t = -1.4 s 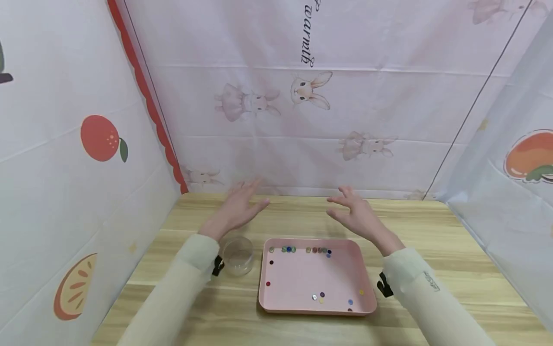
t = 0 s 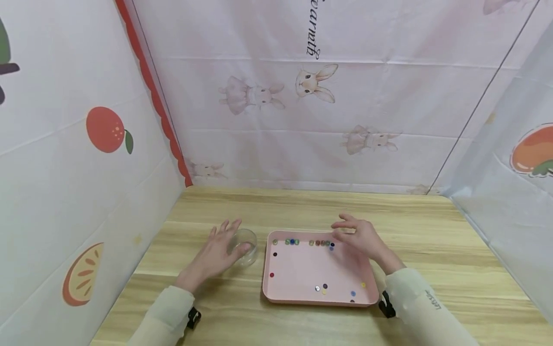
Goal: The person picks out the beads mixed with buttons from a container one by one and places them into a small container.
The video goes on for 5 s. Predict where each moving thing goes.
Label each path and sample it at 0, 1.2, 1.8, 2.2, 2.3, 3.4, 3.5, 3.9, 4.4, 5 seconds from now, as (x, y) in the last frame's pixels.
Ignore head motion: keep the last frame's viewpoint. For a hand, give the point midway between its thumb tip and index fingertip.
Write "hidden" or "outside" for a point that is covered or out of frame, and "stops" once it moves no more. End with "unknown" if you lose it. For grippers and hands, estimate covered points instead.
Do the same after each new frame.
teal glass marble: (327, 243) (327, 243) (328, 242) (328, 240) (327, 240) (325, 239) (325, 238) (322, 228) (311, 222) (287, 219)
right hand: (329, 231) (324, 243) (323, 244) (324, 243) (323, 244) (321, 240) (321, 238) (319, 230) (307, 225) (283, 223)

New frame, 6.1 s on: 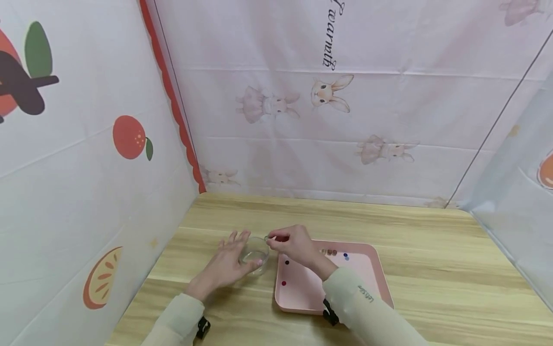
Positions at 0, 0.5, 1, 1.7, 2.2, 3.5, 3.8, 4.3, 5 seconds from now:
teal glass marble: (266, 238) (262, 247) (260, 250) hidden hidden hidden hidden hidden hidden
right hand: (263, 241) (259, 247) (257, 249) (278, 230) (312, 225) (330, 245) (331, 251) (328, 255) (329, 245)

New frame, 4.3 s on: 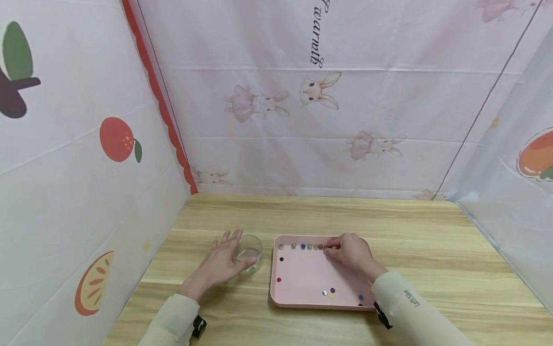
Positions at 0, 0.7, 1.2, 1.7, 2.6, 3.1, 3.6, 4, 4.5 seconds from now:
amber glass marble: (326, 247) (325, 239) (318, 231) (302, 227) (267, 232) (255, 239) (251, 243) (251, 246) hidden
right hand: (321, 250) (322, 241) (313, 232) (298, 228) (263, 234) (251, 241) (247, 244) (247, 246) (255, 240)

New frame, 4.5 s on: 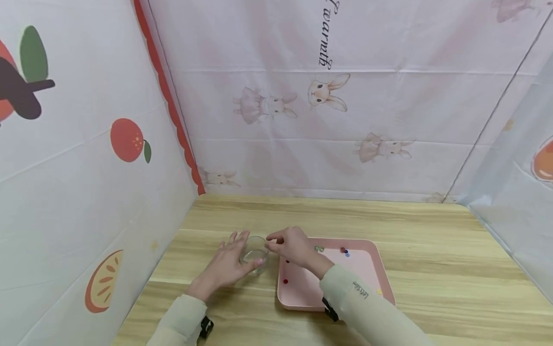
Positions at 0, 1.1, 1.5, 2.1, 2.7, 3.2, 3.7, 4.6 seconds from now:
right hand: (262, 241) (327, 228) (336, 233) (340, 238) (339, 245) (338, 249) (337, 252) (333, 241)

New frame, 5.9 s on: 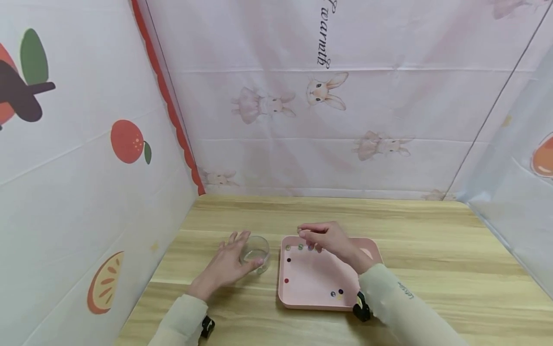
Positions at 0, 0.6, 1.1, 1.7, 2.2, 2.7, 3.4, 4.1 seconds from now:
orange-red glass marble: (300, 231) (272, 237) (266, 243) hidden hidden hidden hidden hidden
right hand: (296, 232) (267, 238) (262, 241) (288, 236) (313, 248) (320, 247) (321, 249) (323, 251)

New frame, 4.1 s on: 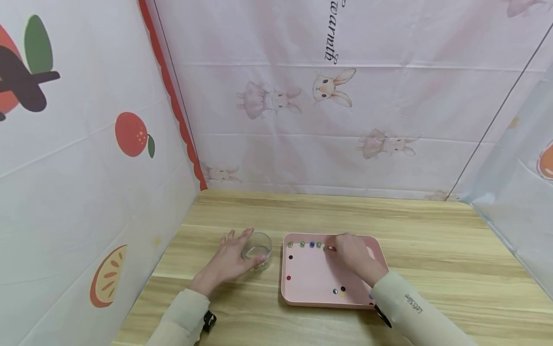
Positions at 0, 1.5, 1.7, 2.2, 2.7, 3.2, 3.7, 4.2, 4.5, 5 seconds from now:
yellow-green glass marble: (326, 247) (310, 231) (306, 230) (290, 228) (278, 231) (271, 233) (265, 240) hidden hidden hidden
right hand: (326, 250) (307, 232) (302, 232) (287, 230) (274, 233) (267, 235) (261, 240) (264, 238) (276, 231) (295, 229)

